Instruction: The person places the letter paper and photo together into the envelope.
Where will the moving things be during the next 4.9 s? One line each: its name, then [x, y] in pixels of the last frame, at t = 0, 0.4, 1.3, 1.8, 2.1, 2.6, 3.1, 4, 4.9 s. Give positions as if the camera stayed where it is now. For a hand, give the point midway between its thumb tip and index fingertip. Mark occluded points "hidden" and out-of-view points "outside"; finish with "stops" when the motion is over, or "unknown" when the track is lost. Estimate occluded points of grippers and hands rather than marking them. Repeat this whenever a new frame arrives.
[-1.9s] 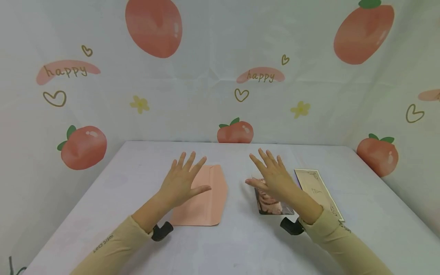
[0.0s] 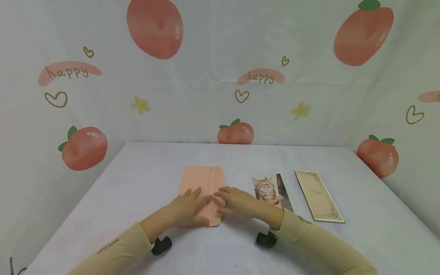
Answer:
right hand: [213, 204] [213, 206] [215, 207] [215, 207] [215, 206] [224, 196] [244, 188] [281, 187] [283, 193]

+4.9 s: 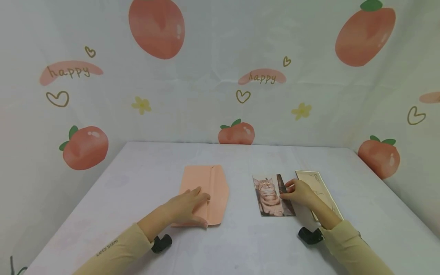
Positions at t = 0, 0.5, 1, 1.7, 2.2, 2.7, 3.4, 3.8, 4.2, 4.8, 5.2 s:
cat photo: [272, 195] [273, 194] [271, 193] [267, 186] [263, 183] [260, 184] [253, 185] [249, 185] [243, 185] [238, 188] [234, 189]
right hand: [284, 193] [285, 193] [282, 187] [280, 180] [275, 177] [271, 177] [264, 177] [259, 177] [254, 177] [248, 178] [245, 179]

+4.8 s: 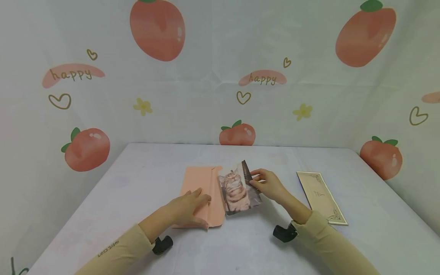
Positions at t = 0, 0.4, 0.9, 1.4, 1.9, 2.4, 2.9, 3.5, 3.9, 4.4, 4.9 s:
cat photo: [239, 189] [234, 190] [232, 191] [227, 193] [224, 193] [222, 194] [218, 194] [214, 194] stops
right hand: [249, 179] [245, 180] [241, 181] [236, 181] [233, 181] [230, 183] [226, 184] [223, 187] [221, 189] [219, 189] [217, 191]

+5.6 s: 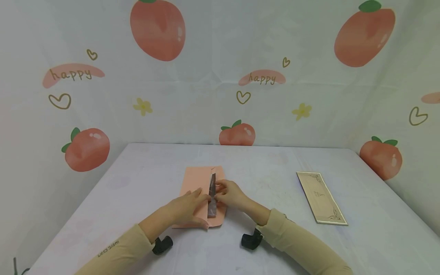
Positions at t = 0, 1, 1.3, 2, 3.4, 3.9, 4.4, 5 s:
right hand: [213, 191] [211, 193] [211, 193] [210, 193] [235, 191] [264, 186] [294, 181] [323, 184]

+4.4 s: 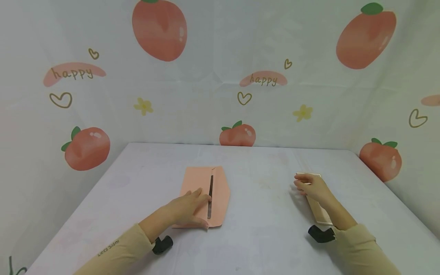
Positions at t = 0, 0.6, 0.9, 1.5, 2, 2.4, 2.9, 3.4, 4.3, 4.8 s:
cream letter paper with ornate border: [320, 199] [320, 199] [320, 199] [319, 198] [320, 198] [319, 196] [313, 192] [310, 190] [298, 188] [291, 187]
right hand: [294, 181] [323, 185] [327, 189] [327, 194] [329, 193] [331, 190] [325, 184] [320, 181] [307, 178] [302, 178]

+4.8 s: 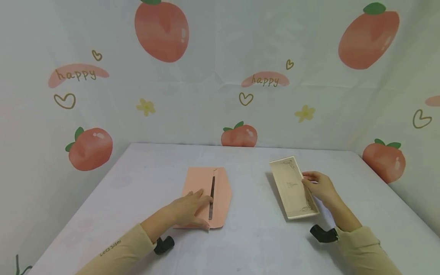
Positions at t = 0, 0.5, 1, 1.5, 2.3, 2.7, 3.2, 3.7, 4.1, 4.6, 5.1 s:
cream letter paper with ornate border: [293, 188] [289, 188] [283, 189] [277, 188] [270, 188] [267, 189] [262, 189] [256, 190] [251, 191] [246, 191] [241, 193]
right hand: [304, 179] [299, 178] [291, 178] [286, 177] [278, 178] [275, 178] [269, 178] [263, 178] [258, 179] [252, 179] [248, 181]

